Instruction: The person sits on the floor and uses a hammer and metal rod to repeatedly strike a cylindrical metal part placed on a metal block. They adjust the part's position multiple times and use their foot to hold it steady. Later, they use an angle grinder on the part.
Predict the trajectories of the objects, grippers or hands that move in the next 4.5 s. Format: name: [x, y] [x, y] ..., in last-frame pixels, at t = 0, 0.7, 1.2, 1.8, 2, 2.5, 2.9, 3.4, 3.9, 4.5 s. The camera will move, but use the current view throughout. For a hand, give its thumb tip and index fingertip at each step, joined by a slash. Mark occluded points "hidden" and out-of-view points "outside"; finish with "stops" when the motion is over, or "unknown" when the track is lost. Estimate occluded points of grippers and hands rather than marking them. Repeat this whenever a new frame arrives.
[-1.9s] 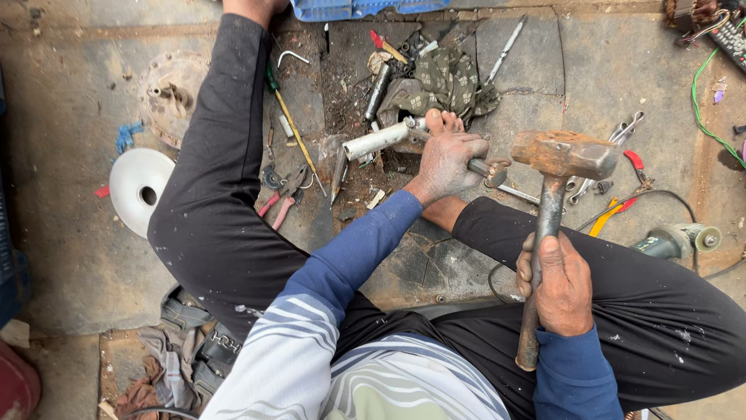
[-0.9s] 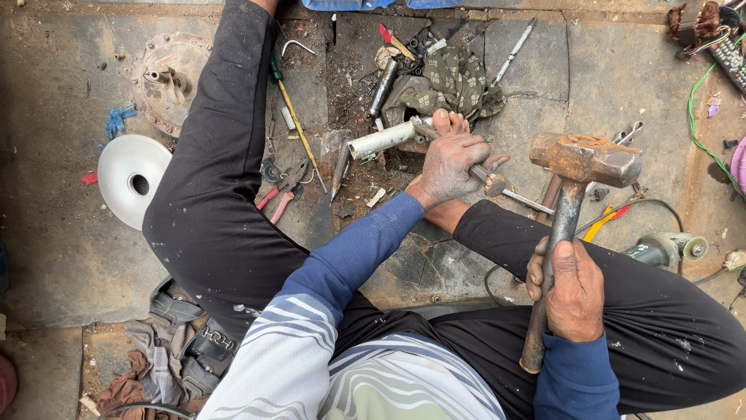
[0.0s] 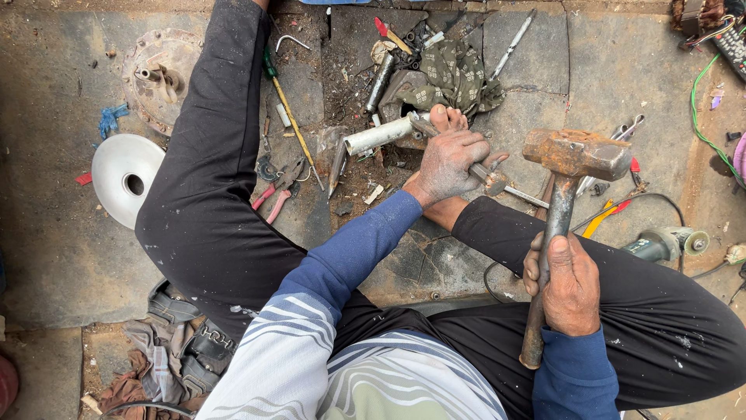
rusty sledge hammer: [562, 203] [552, 200] [528, 198] [529, 217] [534, 216] [529, 217] [530, 218] [530, 217] [519, 213] [535, 142]
metal chisel rod: [458, 155] [451, 126] [422, 66] [423, 80] [423, 78] [434, 91] [402, 81] [402, 77] [406, 79] [425, 99]
left hand: [500, 161]/[477, 162] [488, 113]/[463, 127] [451, 53]/[444, 75] [454, 64]/[435, 88] [454, 67]/[437, 89] [467, 83]/[442, 103] [441, 71]/[426, 80] [444, 70]/[421, 81] [450, 71]/[421, 86] [454, 91]/[442, 97]
right hand: [563, 233]/[533, 245] [552, 234]/[526, 244] [527, 236]/[506, 244] [529, 252]/[507, 262] [531, 253]/[510, 263] [527, 253]/[507, 263] [531, 251]/[509, 262] [529, 252]/[509, 262] [519, 247]/[503, 260] [506, 193]/[541, 159]

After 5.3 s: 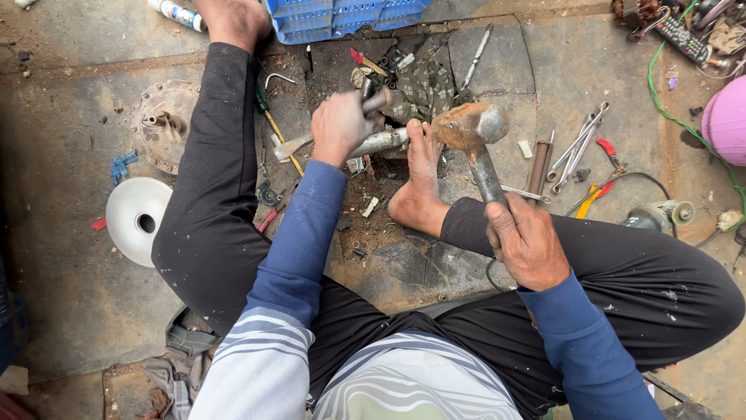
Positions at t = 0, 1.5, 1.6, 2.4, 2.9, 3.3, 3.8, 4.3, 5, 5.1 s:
rusty sledge hammer: [483, 171] [491, 252] [487, 251] [477, 256] [466, 258] [463, 262] [460, 259] [462, 263] stops
metal chisel rod: [330, 126] [342, 159] [344, 154] [346, 149] [345, 149] [348, 145] stops
white cylindrical metal part: [378, 142] [381, 165] [380, 161] [383, 153] stops
left hand: [383, 121]/[362, 114] [382, 166]/[360, 149] [381, 166]/[361, 148] [383, 158]/[363, 139] [385, 159]/[365, 138] [383, 152]/[366, 134] [373, 148]/[369, 135] stops
right hand: [490, 203]/[493, 223] [500, 289]/[504, 308] [496, 291]/[502, 308] [486, 293]/[492, 305] [477, 296]/[485, 306] [473, 299]/[481, 305] [472, 296]/[481, 305] [473, 299]/[479, 308] stops

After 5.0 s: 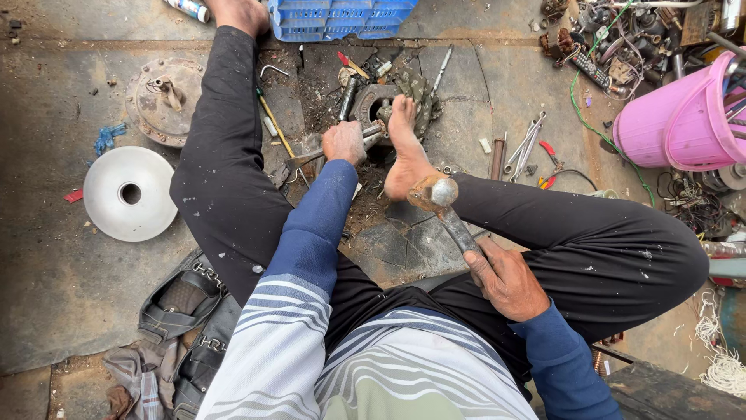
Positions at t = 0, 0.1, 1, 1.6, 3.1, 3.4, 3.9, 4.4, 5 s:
rusty sledge hammer: [451, 223] [449, 225] [447, 225] [436, 217] [447, 214] [452, 212] stops
metal chisel rod: [333, 147] [335, 148] [335, 146] [329, 157] [336, 153] [344, 129] [377, 98] [339, 156] [331, 137]
left hand: [354, 149]/[353, 141] [355, 150]/[354, 140] [353, 150]/[353, 141] [367, 166]/[350, 144] [373, 161]/[358, 142] [378, 128]/[360, 123] [406, 93]/[395, 97] [371, 162]/[359, 149] [373, 135]/[354, 131]
right hand: [466, 253]/[470, 264] [465, 254]/[467, 262] [463, 252]/[463, 254] [456, 244]/[462, 255] [465, 240]/[472, 265] [468, 236]/[476, 265] stops

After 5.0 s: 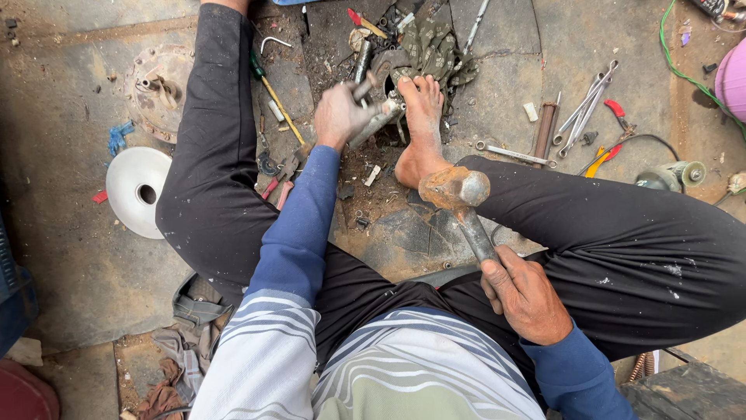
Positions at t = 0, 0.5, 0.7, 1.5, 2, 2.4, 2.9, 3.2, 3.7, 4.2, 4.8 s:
rusty sledge hammer: [470, 223] [473, 219] [475, 216] [472, 216] [468, 216] [467, 215] [473, 217] [476, 212] [475, 184] [455, 181] [482, 169]
metal chisel rod: [340, 114] [378, 48] [377, 50] [365, 64] [365, 80] [354, 91] [374, 118] [374, 118] [413, 122] [414, 117] [355, 87]
left hand: [387, 110]/[367, 104] [402, 31]/[399, 51] [399, 34]/[394, 51] [376, 42]/[390, 56] [362, 52]/[381, 48] [339, 67]/[356, 95] [376, 102]/[384, 115] [391, 100]/[396, 107] [436, 98]/[420, 115] [432, 98]/[421, 108] [387, 82]/[375, 81]
right hand: [486, 260]/[490, 285] [488, 254]/[492, 281] [489, 251]/[492, 278] [485, 250]/[489, 276] [483, 251]/[488, 276] [481, 250]/[485, 276] [486, 248]/[491, 275] [489, 246]/[493, 272] [473, 218]/[476, 215] [460, 206]/[468, 199] [484, 198]/[473, 212]

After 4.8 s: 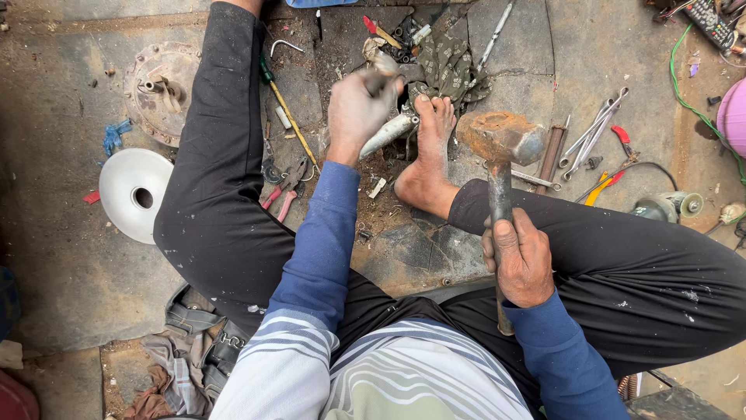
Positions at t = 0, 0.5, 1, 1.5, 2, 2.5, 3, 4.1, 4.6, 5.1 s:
rusty sledge hammer: [499, 187] [504, 194] [507, 225] [499, 229] [496, 220] [507, 222] [508, 236] [504, 223] [501, 217] [504, 213]
metal chisel rod: [367, 87] [342, 149] [344, 141] [342, 139] [344, 143] [346, 138] [347, 135] [350, 131] [370, 71] [378, 88]
white cylindrical metal part: [388, 133] [389, 136] [385, 139] [385, 139] [389, 135] [391, 131] [391, 129] [389, 126] [402, 126] [402, 126]
left hand: [401, 86]/[387, 83] [387, 151]/[368, 136] [381, 143]/[369, 131] [387, 145]/[368, 128] [393, 150]/[370, 128] [392, 135]/[374, 122] [393, 138]/[375, 121] [393, 132]/[377, 116] [398, 52]/[399, 57] [400, 73]/[397, 62]
right hand: [501, 218]/[486, 229] [506, 226]/[487, 234] [510, 261]/[492, 267] [502, 267]/[487, 275] [500, 254]/[488, 266] [511, 256]/[495, 267] [513, 275]/[498, 284] [509, 257]/[493, 267] [508, 250]/[494, 265] [510, 248]/[493, 261]

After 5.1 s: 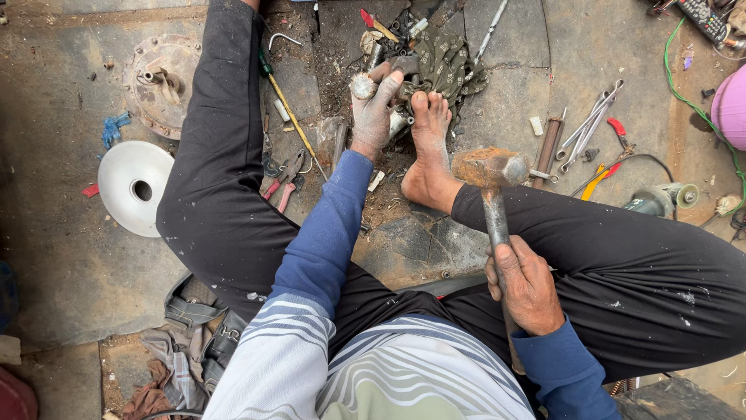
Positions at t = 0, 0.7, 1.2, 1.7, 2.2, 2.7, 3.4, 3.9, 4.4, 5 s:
rusty sledge hammer: [494, 210] [493, 211] [493, 211] [492, 210] [453, 234] [481, 241] [507, 220] [555, 223] [540, 220] [517, 218]
metal chisel rod: [372, 92] [361, 105] [383, 115] [392, 137] [407, 143] [374, 110] [344, 153] [342, 149] [357, 123] [327, 167]
white cylindrical metal part: [396, 123] [396, 123] [396, 123] [396, 123] [396, 123] [396, 123] [385, 143] [384, 140] [389, 139] [390, 137]
left hand: [393, 78]/[390, 68] [383, 85]/[383, 99] [411, 103]/[410, 90] [423, 120]/[405, 131] [430, 121]/[419, 134] [402, 98]/[396, 109] [387, 155]/[367, 143] [383, 151]/[369, 134] [389, 114]/[377, 106] [382, 138]/[347, 102]
right hand: [500, 243]/[485, 257] [500, 244]/[484, 256] [498, 242]/[484, 256] [498, 243]/[487, 260] [455, 254]/[460, 241] [480, 273]/[471, 253] [513, 254]/[485, 257] [566, 256]/[541, 265] [552, 255]/[523, 262] [527, 246]/[498, 257]

